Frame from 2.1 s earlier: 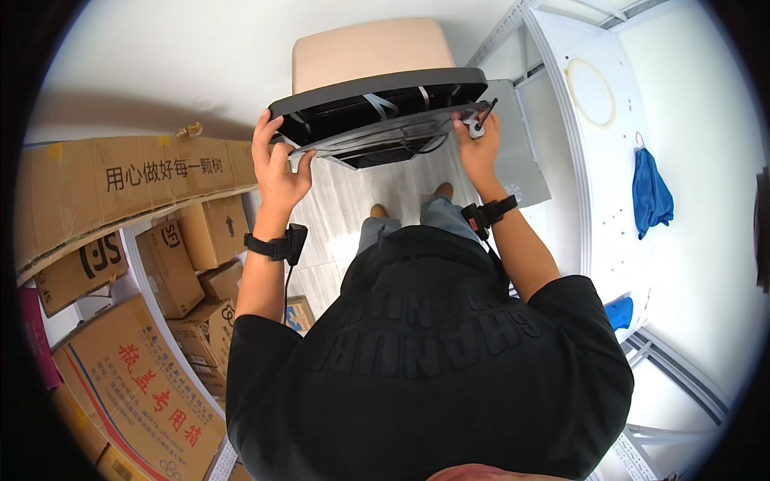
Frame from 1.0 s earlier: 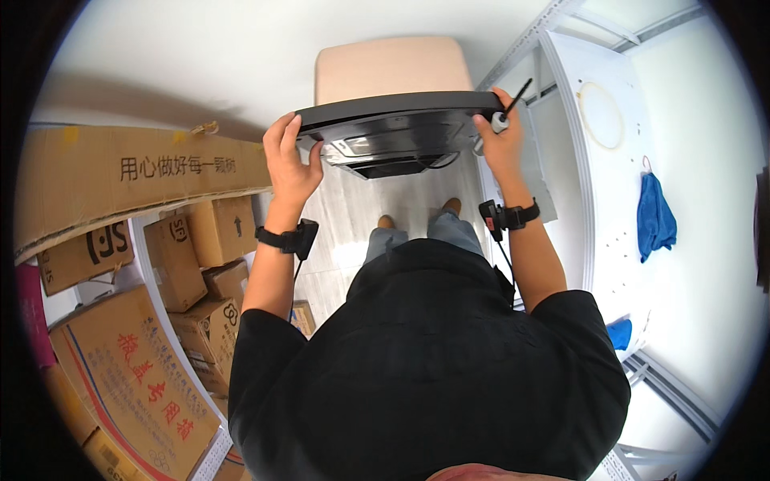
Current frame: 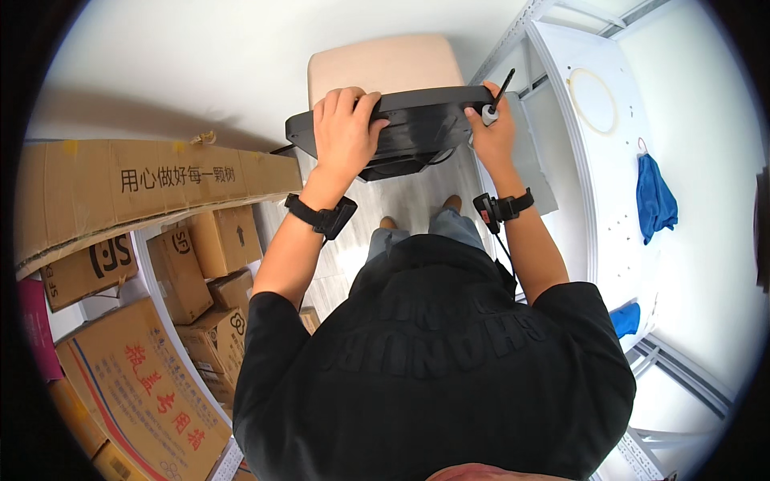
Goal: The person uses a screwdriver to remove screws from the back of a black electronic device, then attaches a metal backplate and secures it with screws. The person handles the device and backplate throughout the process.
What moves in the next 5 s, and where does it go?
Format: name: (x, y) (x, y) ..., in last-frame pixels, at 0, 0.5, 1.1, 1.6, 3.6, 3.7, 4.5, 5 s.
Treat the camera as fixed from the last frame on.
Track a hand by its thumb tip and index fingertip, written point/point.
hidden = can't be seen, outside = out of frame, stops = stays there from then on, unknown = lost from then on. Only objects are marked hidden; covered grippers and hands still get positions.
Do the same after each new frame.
gray-handled screwdriver: (490, 113) (512, 138) (563, 222) (605, 285) (468, 221) (454, 219) (414, 179) (415, 172)
black backplate: (403, 130) (403, 125) (385, 125) (391, 124) (391, 124) (391, 124) (391, 124) (398, 125)
small screw: hidden hidden hidden (628, 238) (421, 167) (412, 157) (393, 104) (394, 103)
left hand: (381, 122)/(378, 95) (379, 113)/(375, 87) (522, 155)/(531, 149) (619, 236)/(624, 232) (419, 158)/(424, 161) (407, 150)/(415, 150) (388, 113)/(401, 111) (384, 113)/(390, 91)
right hand: (468, 109)/(484, 84) (494, 130)/(510, 113) (552, 228)/(565, 213) (595, 298)/(604, 280) (484, 244)/(486, 226) (463, 244)/(468, 227) (415, 208)/(426, 196) (410, 216)/(435, 185)

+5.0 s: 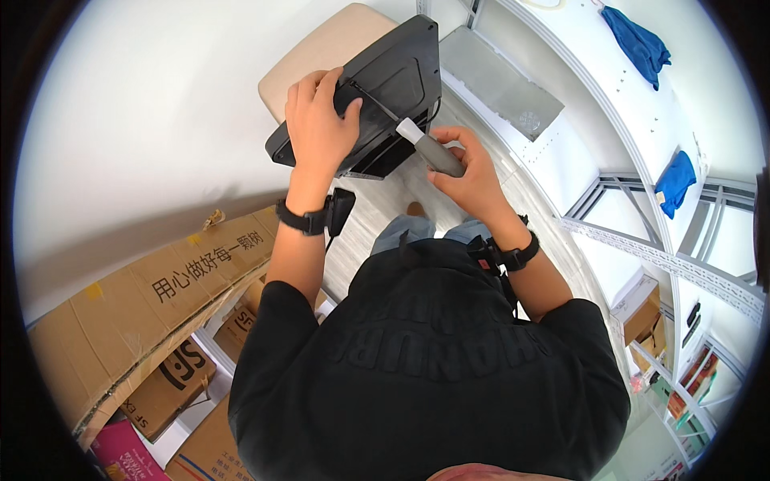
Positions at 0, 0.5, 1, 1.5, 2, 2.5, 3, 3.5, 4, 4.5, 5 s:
gray-handled screwdriver: (410, 131) (411, 129) (416, 125) (415, 125) (416, 125) (415, 129) (414, 135) (433, 140) (589, 161) (659, 179) (662, 173)
left hand: (350, 97)/(342, 74) (347, 93)/(339, 71) (347, 92)/(340, 72) (348, 94)/(342, 74) (349, 94)/(342, 72) (350, 94)/(343, 73) (352, 95)/(343, 74) (347, 94)/(338, 72) (551, 99)/(552, 90) (645, 122)/(646, 112) (646, 115)/(642, 111)
right hand: (430, 174)/(435, 133) (434, 162)/(454, 130) (444, 157)/(474, 129) (440, 162)/(470, 132) (450, 153)/(469, 129) (439, 161)/(457, 134) (433, 160)/(443, 148) (460, 161)/(456, 157) (598, 190)/(589, 178) (661, 199)/(656, 192) (665, 192)/(660, 186)

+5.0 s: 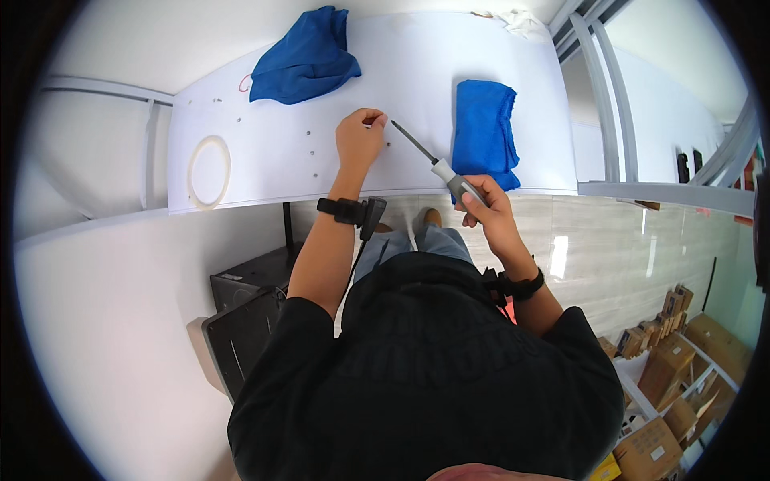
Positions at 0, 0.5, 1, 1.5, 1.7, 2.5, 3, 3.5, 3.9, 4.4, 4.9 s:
gray-handled screwdriver: (444, 171) (372, 200) (306, 269) (267, 317) (260, 322) (251, 325) (247, 323) (241, 333) (238, 339) (243, 328) (246, 324)
small screw: (385, 118) (301, 184) (252, 270) (223, 313) (217, 318) (214, 321) (213, 321) (210, 329) (209, 334) (210, 326) (211, 323)
left hand: (382, 117)/(378, 115) (291, 184)/(300, 182) (246, 274)/(253, 271) (215, 333)/(197, 332) (218, 321)/(201, 313) (219, 318)/(209, 310) stops
right hand: (464, 192)/(459, 183) (397, 205)/(391, 198) (325, 276)/(319, 260) (280, 323)/(276, 312) (273, 329)/(270, 317) (274, 337)/(261, 316) (271, 332)/(264, 310) (264, 341)/(257, 317) (259, 350)/(253, 323) (262, 338)/(261, 314) (261, 323)/(264, 315)

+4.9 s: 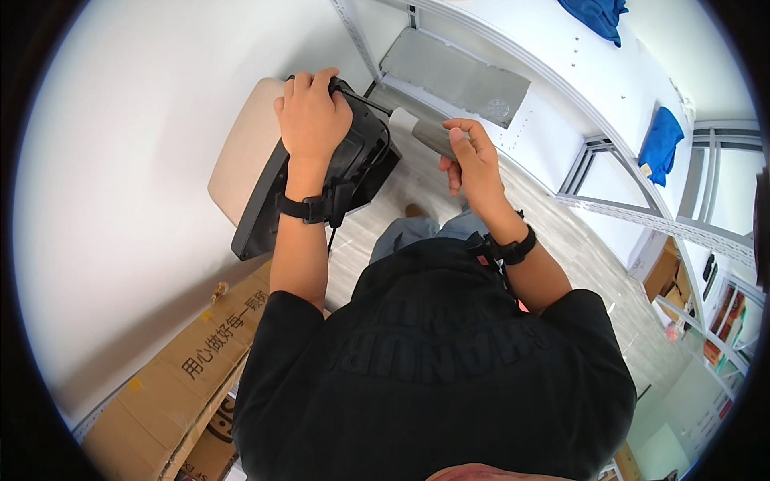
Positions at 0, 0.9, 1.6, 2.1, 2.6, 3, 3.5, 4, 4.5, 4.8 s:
gray-handled screwdriver: (404, 121) (497, 121) (632, 144) (632, 131) (553, 94) (493, 118) (448, 157) (427, 152) (414, 149) (409, 147)
small screw: (624, 98) (624, 98) (624, 98) (615, 86) (492, 52) (418, 100) (392, 129) (376, 117) (368, 112) (367, 115)
left hand: (332, 93)/(333, 74) (356, 77)/(350, 52) (610, 104)/(611, 93) (611, 91)/(609, 88) (472, 54)/(482, 55) (407, 101)/(414, 101) (384, 130)/(391, 125) (389, 139)/(371, 112) (389, 140)/(375, 129) (389, 141)/(376, 129)
right hand: (453, 129)/(443, 128) (529, 152)/(510, 138) (640, 172)/(637, 155) (643, 157)/(639, 141) (578, 111)/(564, 95) (525, 132)/(510, 114) (470, 172)/(460, 159) (447, 171)/(439, 154) (432, 169)/(426, 153) (427, 169)/(429, 144)

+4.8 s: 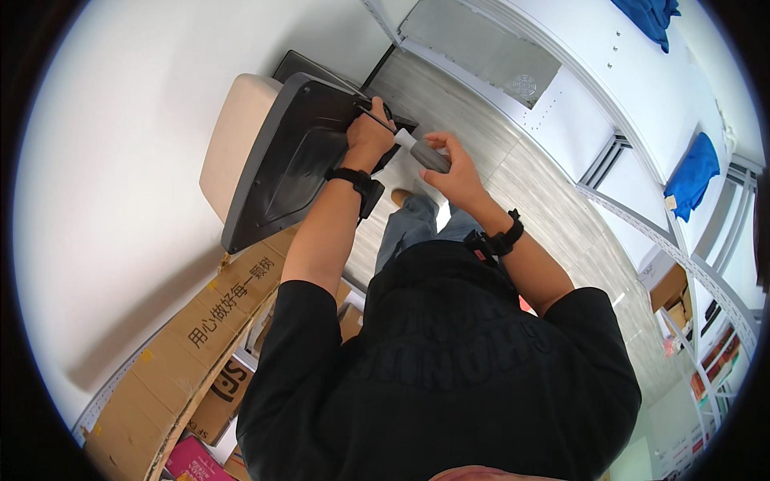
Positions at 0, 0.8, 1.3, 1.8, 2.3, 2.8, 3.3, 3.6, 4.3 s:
gray-handled screwdriver: (405, 139) (406, 135) (404, 140) (528, 145) (632, 104) (642, 96) (548, 98) (468, 162) (326, 261)
small screw: (618, 34) (618, 34) (618, 34) (618, 34) (618, 34) (609, 27) (462, 50) (365, 156) (264, 250)
left hand: (391, 123)/(377, 109) (391, 122)/(378, 111) (392, 124)/(379, 108) (439, 96)/(435, 85) (590, 35)/(589, 23) (598, 24)/(595, 23) (445, 54)/(453, 54) (358, 154)/(365, 151) (266, 239)/(275, 233)
right hand: (424, 165)/(429, 136) (434, 147)/(437, 139) (431, 157)/(427, 149) (542, 184)/(536, 163) (642, 138)/(639, 118) (654, 126)/(650, 109) (582, 113)/(563, 96) (508, 165)/(486, 153) (349, 275)/(340, 258)

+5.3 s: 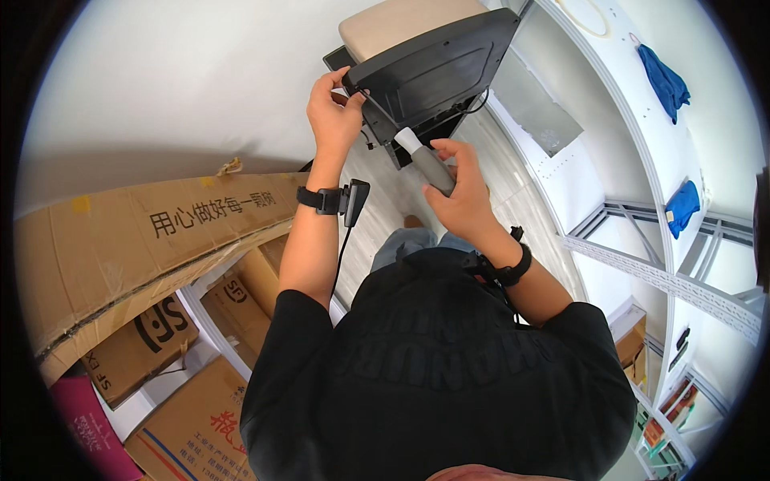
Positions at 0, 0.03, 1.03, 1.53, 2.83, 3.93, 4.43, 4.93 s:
gray-handled screwdriver: (409, 141) (407, 141) (402, 147) (406, 147) (408, 148) (451, 151) (580, 160) (642, 194)
left hand: (363, 94)/(348, 73) (363, 94)/(349, 72) (364, 93)/(351, 73) (364, 93)/(351, 74) (365, 94)/(351, 74) (361, 96)/(347, 68) (531, 106)/(533, 103) (627, 112)/(625, 110)
right hand: (425, 185)/(435, 145) (425, 186)/(435, 145) (416, 165)/(416, 170) (425, 156)/(413, 174) (412, 164)/(420, 152) (467, 169)/(459, 153) (585, 183)/(581, 167) (645, 210)/(642, 197)

